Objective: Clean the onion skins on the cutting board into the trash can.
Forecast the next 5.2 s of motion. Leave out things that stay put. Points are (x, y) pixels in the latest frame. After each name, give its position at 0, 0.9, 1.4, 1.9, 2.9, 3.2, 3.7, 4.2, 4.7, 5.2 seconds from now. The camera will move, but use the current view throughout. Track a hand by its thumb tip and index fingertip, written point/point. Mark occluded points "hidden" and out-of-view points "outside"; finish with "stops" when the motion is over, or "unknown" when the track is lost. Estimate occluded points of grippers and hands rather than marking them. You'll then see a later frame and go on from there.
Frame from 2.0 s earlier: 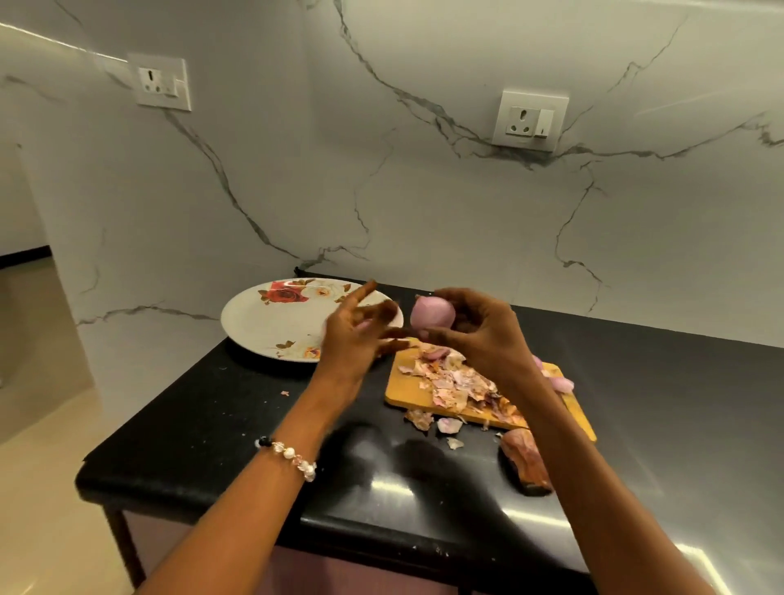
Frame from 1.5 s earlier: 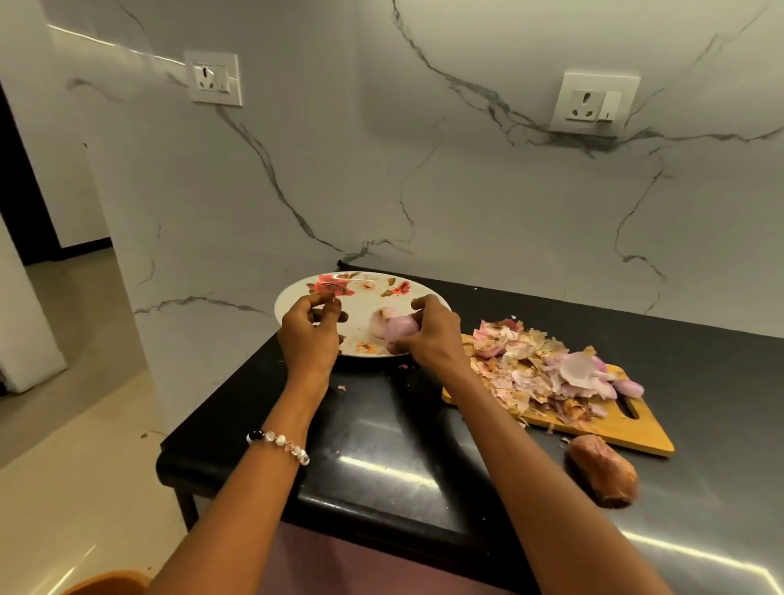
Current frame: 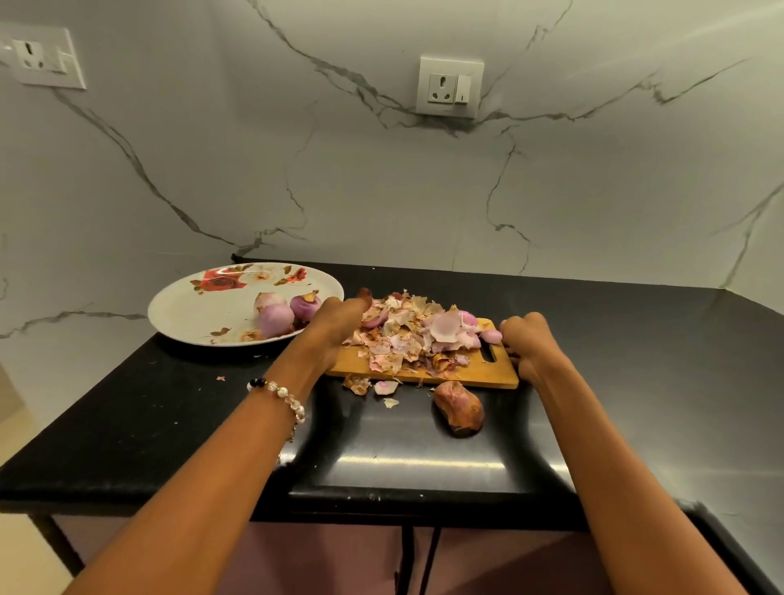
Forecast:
wooden cutting board: (423, 352) (429, 290) (432, 293) (427, 288) (434, 284) (447, 259) (615, 326) (646, 383) stops
large bunch of onion skins: (414, 335) (421, 356) (418, 358) stops
brown onion husk: (458, 406) (458, 406) (458, 406) (458, 406) (458, 406) (458, 406) (458, 406) (458, 406) (458, 381) (458, 360)
left hand: (366, 292)/(344, 300) (338, 265)/(346, 260) (346, 276)/(346, 263) (344, 284)/(341, 271) (349, 277)/(346, 265) (358, 246)/(352, 233) (528, 303)/(525, 300) (600, 355)/(617, 348) (561, 340)/(574, 328) (376, 335)/(348, 324)
right hand: (499, 332)/(499, 330) (521, 284)/(514, 277) (517, 286)/(517, 273) (501, 289)/(505, 270) (495, 295)/(503, 278) (523, 268)/(521, 254) (695, 357)/(703, 363) (691, 405)/(694, 425) (602, 378)/(625, 371) (425, 372)/(479, 316)

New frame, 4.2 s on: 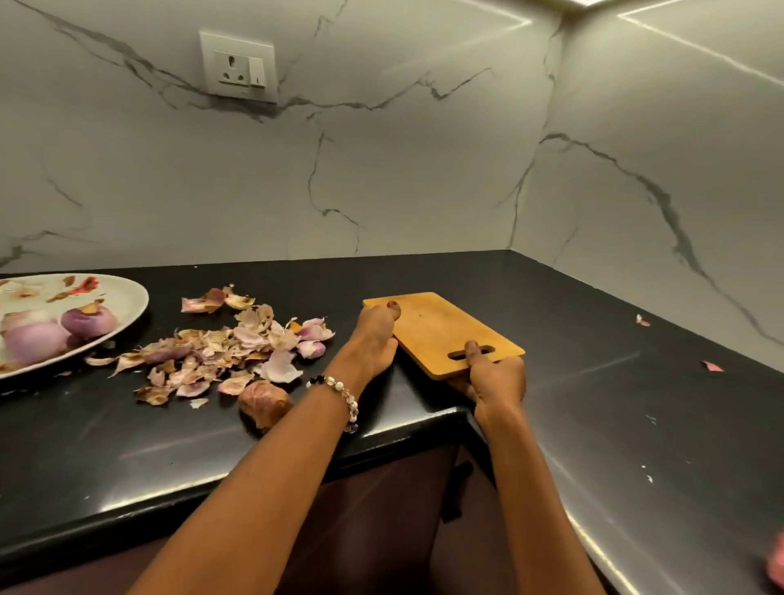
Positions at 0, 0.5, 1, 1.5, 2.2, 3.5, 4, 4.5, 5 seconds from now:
large bunch of onion skins: (227, 353) (227, 353) (227, 353) (233, 337) (169, 300) outside outside outside outside
brown onion husk: (265, 404) (269, 371) (273, 344) (238, 327) (181, 316) outside outside outside hidden
left hand: (399, 315)/(406, 306) (352, 306)/(364, 295) (180, 336)/(149, 332) (190, 290)/(225, 318) (149, 283)/(170, 281) outside outside outside outside
right hand: (464, 341)/(468, 355) (390, 333)/(413, 324) (234, 364)/(294, 299) (245, 282)/(233, 331) (187, 289)/(181, 285) outside outside outside outside

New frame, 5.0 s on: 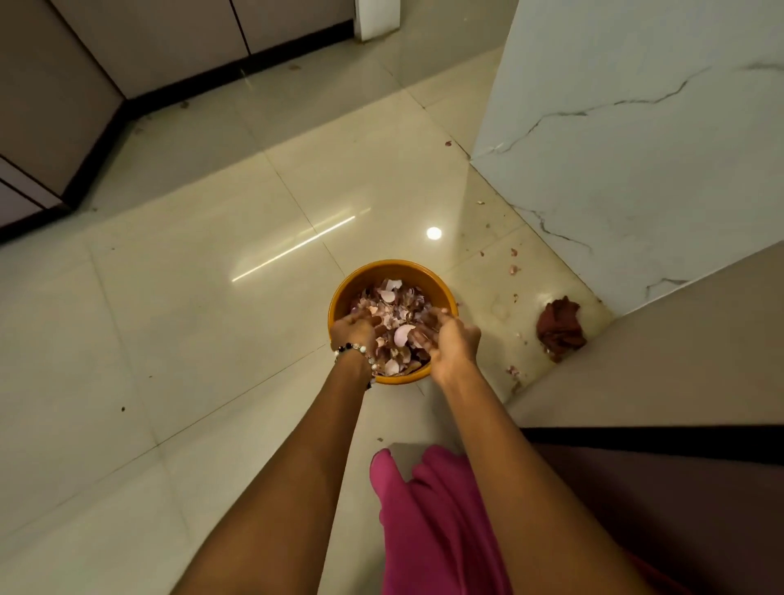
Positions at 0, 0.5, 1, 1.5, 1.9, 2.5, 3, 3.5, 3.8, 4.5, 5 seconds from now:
left hand: (372, 317)/(376, 313) (480, 196)/(492, 192) unknown
right hand: (436, 318)/(427, 313) (684, 269)/(625, 259) unknown

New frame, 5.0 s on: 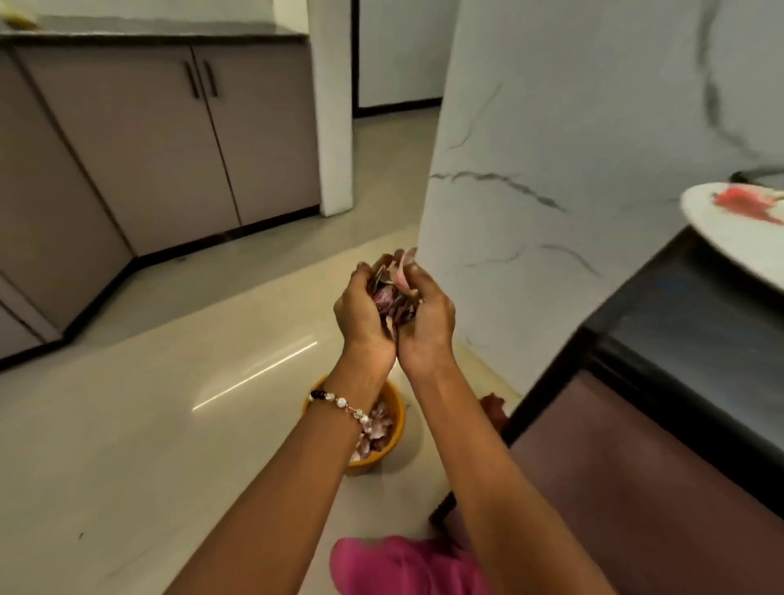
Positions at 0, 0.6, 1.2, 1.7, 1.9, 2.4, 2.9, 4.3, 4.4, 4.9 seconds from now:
small bunch of onion skins: (394, 291) (349, 390) (352, 410) hidden hidden hidden hidden hidden hidden hidden
left hand: (374, 269)/(394, 265) (323, 372)/(344, 381) (338, 389)/(332, 385) (393, 250)/(398, 262) (582, 218)/(581, 231) outside outside outside outside outside
right hand: (400, 273)/(390, 267) (361, 373)/(352, 375) (372, 374)/(370, 380) (453, 260)/(439, 251) (687, 246)/(664, 222) outside outside outside outside outside

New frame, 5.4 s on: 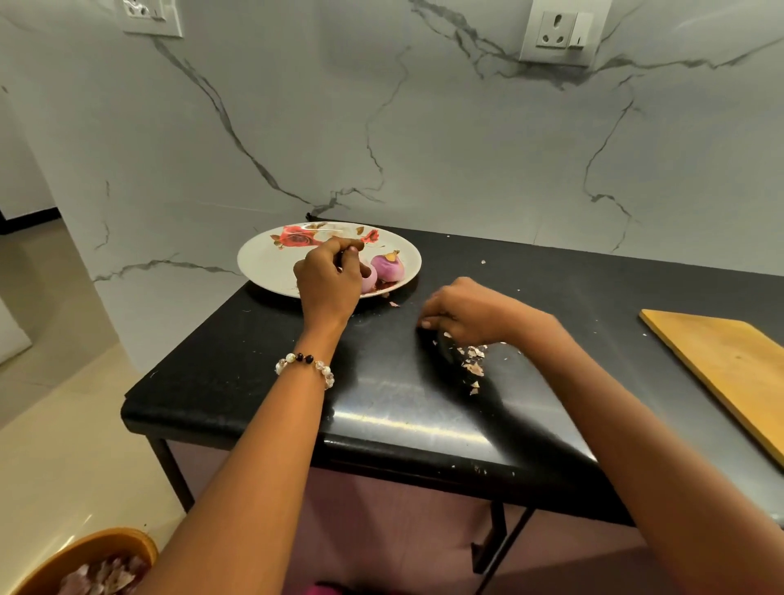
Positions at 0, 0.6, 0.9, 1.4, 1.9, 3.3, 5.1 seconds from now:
tiny onion skin scraps: (472, 361) (472, 365) (467, 364) (466, 367) (477, 399) (449, 502) hidden
left hand: (349, 244)/(359, 242) (445, 350)/(456, 320) (429, 316)/(441, 291) (443, 515)/(489, 543) (472, 476)/(541, 507) (451, 455)/(501, 461) (29, 551)/(42, 551)
right hand: (424, 319)/(420, 324) (490, 350)/(464, 341) (489, 340)/(489, 338) (455, 348)/(446, 331) (501, 387)/(490, 379) (455, 484)/(433, 443) (28, 527)/(19, 542)

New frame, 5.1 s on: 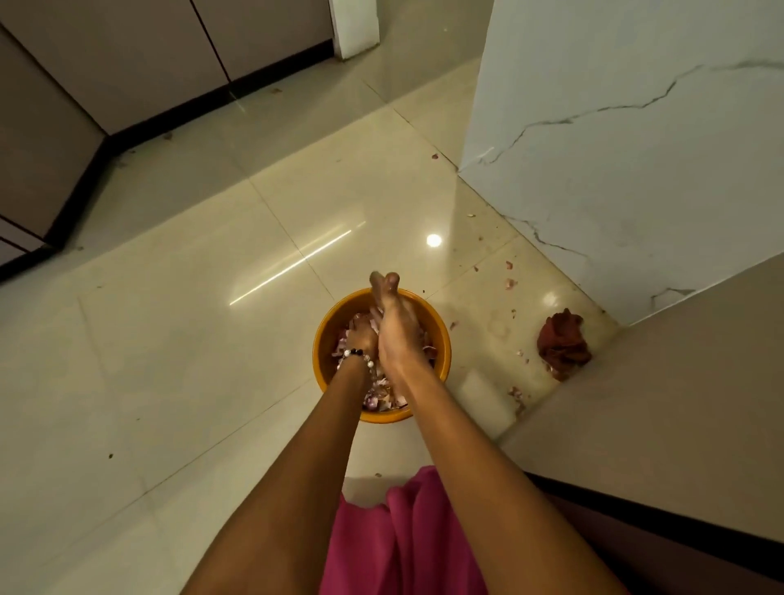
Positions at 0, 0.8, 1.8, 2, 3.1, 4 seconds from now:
left hand: (377, 301)/(380, 300) (363, 321)/(367, 317) unknown
right hand: (386, 281)/(370, 284) (417, 355)/(409, 358) unknown

